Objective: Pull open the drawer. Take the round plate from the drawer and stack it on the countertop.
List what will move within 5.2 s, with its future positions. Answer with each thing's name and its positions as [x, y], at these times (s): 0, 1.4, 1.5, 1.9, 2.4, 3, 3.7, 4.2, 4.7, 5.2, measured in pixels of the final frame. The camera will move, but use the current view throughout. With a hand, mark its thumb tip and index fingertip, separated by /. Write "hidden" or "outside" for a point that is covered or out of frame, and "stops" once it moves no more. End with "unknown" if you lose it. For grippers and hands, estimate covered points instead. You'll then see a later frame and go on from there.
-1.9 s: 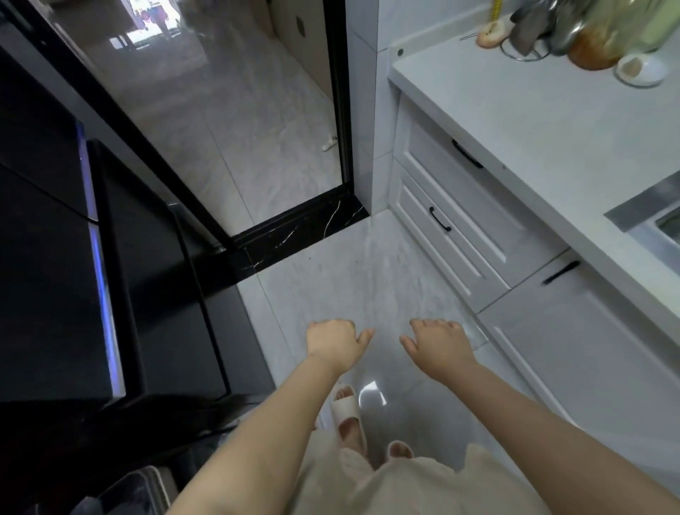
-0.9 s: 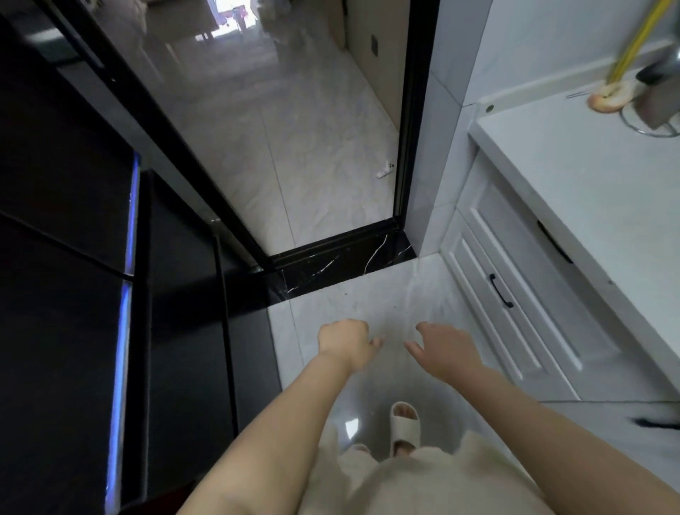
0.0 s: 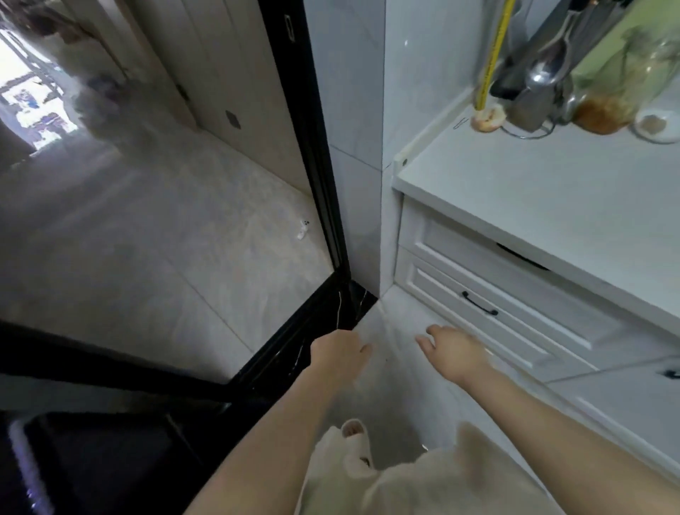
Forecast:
white drawer with black handle and wire rack: [515, 285] [515, 285] [515, 285] [515, 285] [515, 285] [502, 285] [501, 281] [503, 293] [500, 297] [487, 311]
left hand: [369, 339]/[353, 357] [491, 292]/[472, 288] [492, 286]/[473, 283] [496, 275]/[494, 262] [507, 280]/[509, 259] [501, 271]/[501, 262] [502, 277]/[506, 260] [496, 298]/[493, 281] [507, 297]/[502, 292] [495, 320]/[491, 322]
right hand: [419, 332]/[430, 334] [518, 304]/[528, 312] [515, 298]/[525, 305] [504, 284]/[521, 282] [505, 285]/[523, 274] [518, 289]/[530, 273] [509, 293]/[522, 274] [520, 305]/[529, 292] [527, 321]/[524, 305] [519, 345]/[517, 341]

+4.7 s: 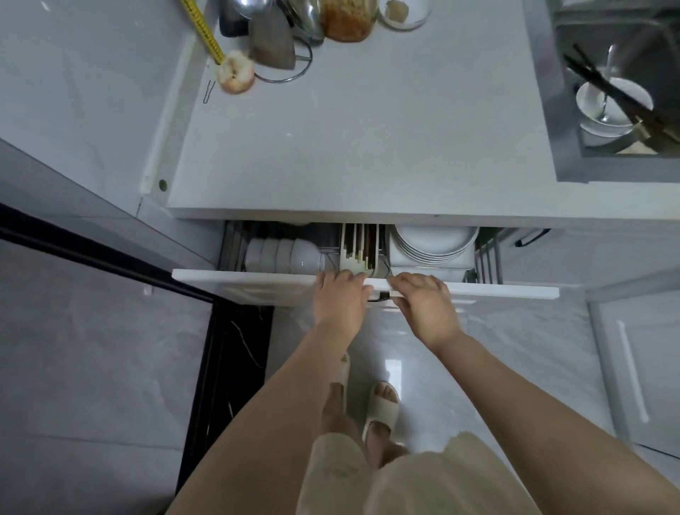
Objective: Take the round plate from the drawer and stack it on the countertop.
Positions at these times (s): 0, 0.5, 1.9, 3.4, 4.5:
white drawer with black handle and wire rack: [367, 268] [362, 291] [351, 316] stops
round white plate: [436, 236] [436, 236] [436, 236] [435, 293] [304, 199]
left hand: [368, 281]/[362, 273] [369, 316]/[368, 314] [399, 356]/[392, 342] [392, 285]/[390, 278] [244, 192]/[242, 188]
right hand: [398, 294]/[388, 275] [402, 326]/[399, 318] [436, 358]/[434, 340] [486, 297]/[485, 290] [347, 186]/[352, 175]

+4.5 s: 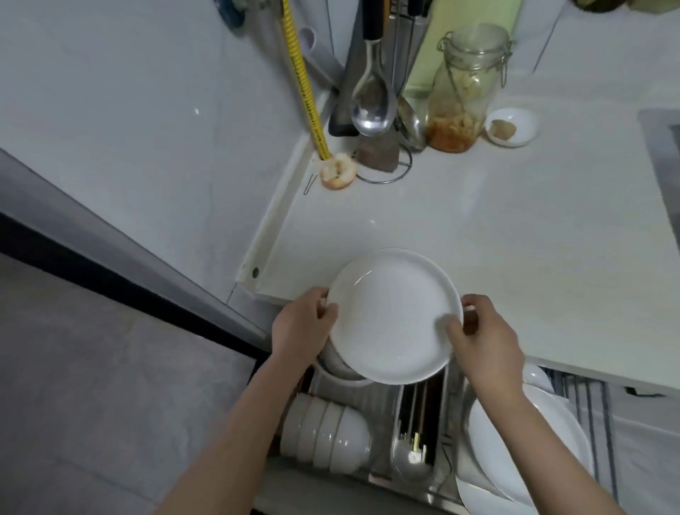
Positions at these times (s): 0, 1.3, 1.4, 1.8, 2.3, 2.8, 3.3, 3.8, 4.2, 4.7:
round white plate: [394, 316] [342, 242] stops
round white plate: [531, 444] [531, 444] [531, 444] [531, 444] [538, 445] [523, 442] [523, 445] [474, 441] [419, 376] [352, 258]
left hand: [334, 300]/[331, 292] [296, 270]/[297, 265] [306, 294]/[299, 280] [422, 387]/[418, 375] [492, 436]/[483, 427] [475, 424]/[463, 415] [466, 425]/[467, 408] [411, 429]/[413, 412] [349, 373]/[353, 348] [288, 252]/[287, 245]
right hand: [447, 316]/[454, 305] [401, 278]/[404, 268] [413, 299]/[414, 287] [486, 403]/[484, 399] [578, 473]/[580, 462] [586, 463]/[590, 458] [592, 472]/[584, 449] [536, 451]/[535, 429] [480, 379]/[480, 360] [410, 259]/[406, 242]

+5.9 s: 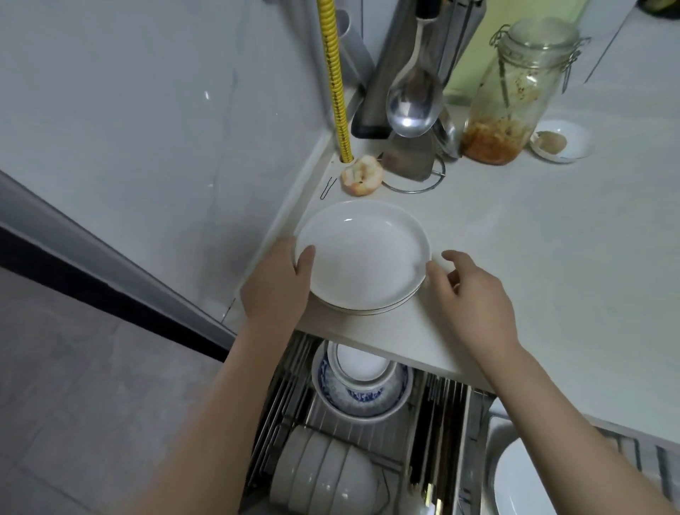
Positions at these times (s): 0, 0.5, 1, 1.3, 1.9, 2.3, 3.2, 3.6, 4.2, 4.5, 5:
round white plate: [362, 255] [336, 235] [336, 235] [336, 235] [336, 235] [336, 235] [336, 235] hidden hidden hidden hidden
round white plate: [523, 483] [523, 483] [523, 483] [541, 496] [542, 495] [530, 498] [396, 296] [366, 255] [364, 253] [361, 253] [354, 244]
left hand: [308, 245]/[295, 244] [446, 415]/[414, 387] [537, 511]/[503, 481] [509, 489]/[478, 453] [492, 477]/[489, 456] [475, 493]/[474, 468] [305, 293]/[302, 283] [288, 235]/[284, 243] [293, 231]/[288, 238] [297, 232]/[292, 240] [388, 375]/[384, 380]
right hand: [432, 261]/[440, 251] [586, 450]/[580, 430] outside outside outside outside [494, 318]/[495, 296] [435, 260]/[437, 250] [427, 260]/[427, 257] [425, 258]/[428, 255] [509, 395]/[517, 415]

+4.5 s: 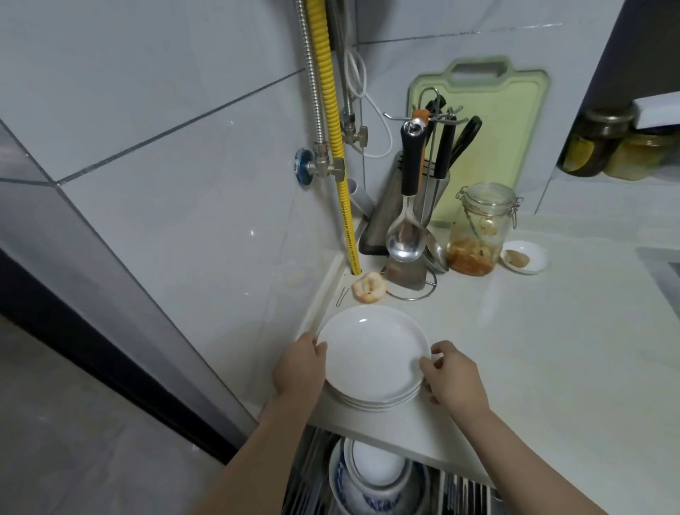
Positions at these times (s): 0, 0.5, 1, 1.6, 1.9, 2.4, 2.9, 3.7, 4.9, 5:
round white plate: outside outside outside outside outside outside outside [395, 357] [372, 346] [370, 341]
left hand: [321, 337]/[316, 343] [403, 468]/[400, 474] outside outside outside outside outside [323, 347]/[318, 347] [322, 339]/[314, 344] [325, 351]/[320, 354]
right hand: [425, 359]/[428, 355] [511, 487]/[521, 508] outside outside outside outside outside [466, 374]/[476, 375] [427, 355]/[438, 368] [436, 365]/[446, 380]

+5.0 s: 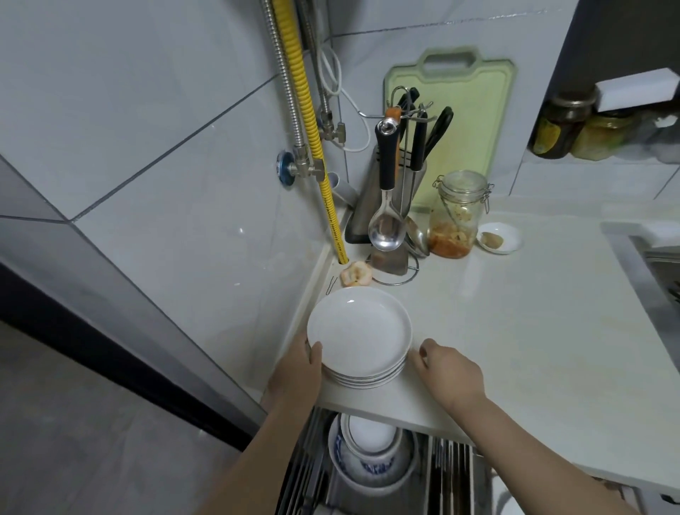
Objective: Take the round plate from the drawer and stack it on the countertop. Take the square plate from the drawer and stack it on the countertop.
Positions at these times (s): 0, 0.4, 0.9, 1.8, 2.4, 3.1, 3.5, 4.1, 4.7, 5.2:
round white plate: outside outside outside outside outside [476, 488] [384, 358] [361, 328] [358, 326] [361, 331]
left hand: [316, 340]/[313, 342] [392, 454]/[385, 462] outside outside/[482, 509] outside/[472, 514] [399, 472]/[391, 468] [314, 352]/[310, 346] [303, 319]/[301, 314] [307, 320]/[300, 325] [370, 413]/[361, 405]
right hand: [416, 345]/[425, 358] [469, 445]/[473, 450] outside outside outside [557, 499]/[566, 500] [458, 366]/[464, 365] [416, 334]/[420, 335] [410, 334]/[417, 335] [441, 421]/[444, 412]

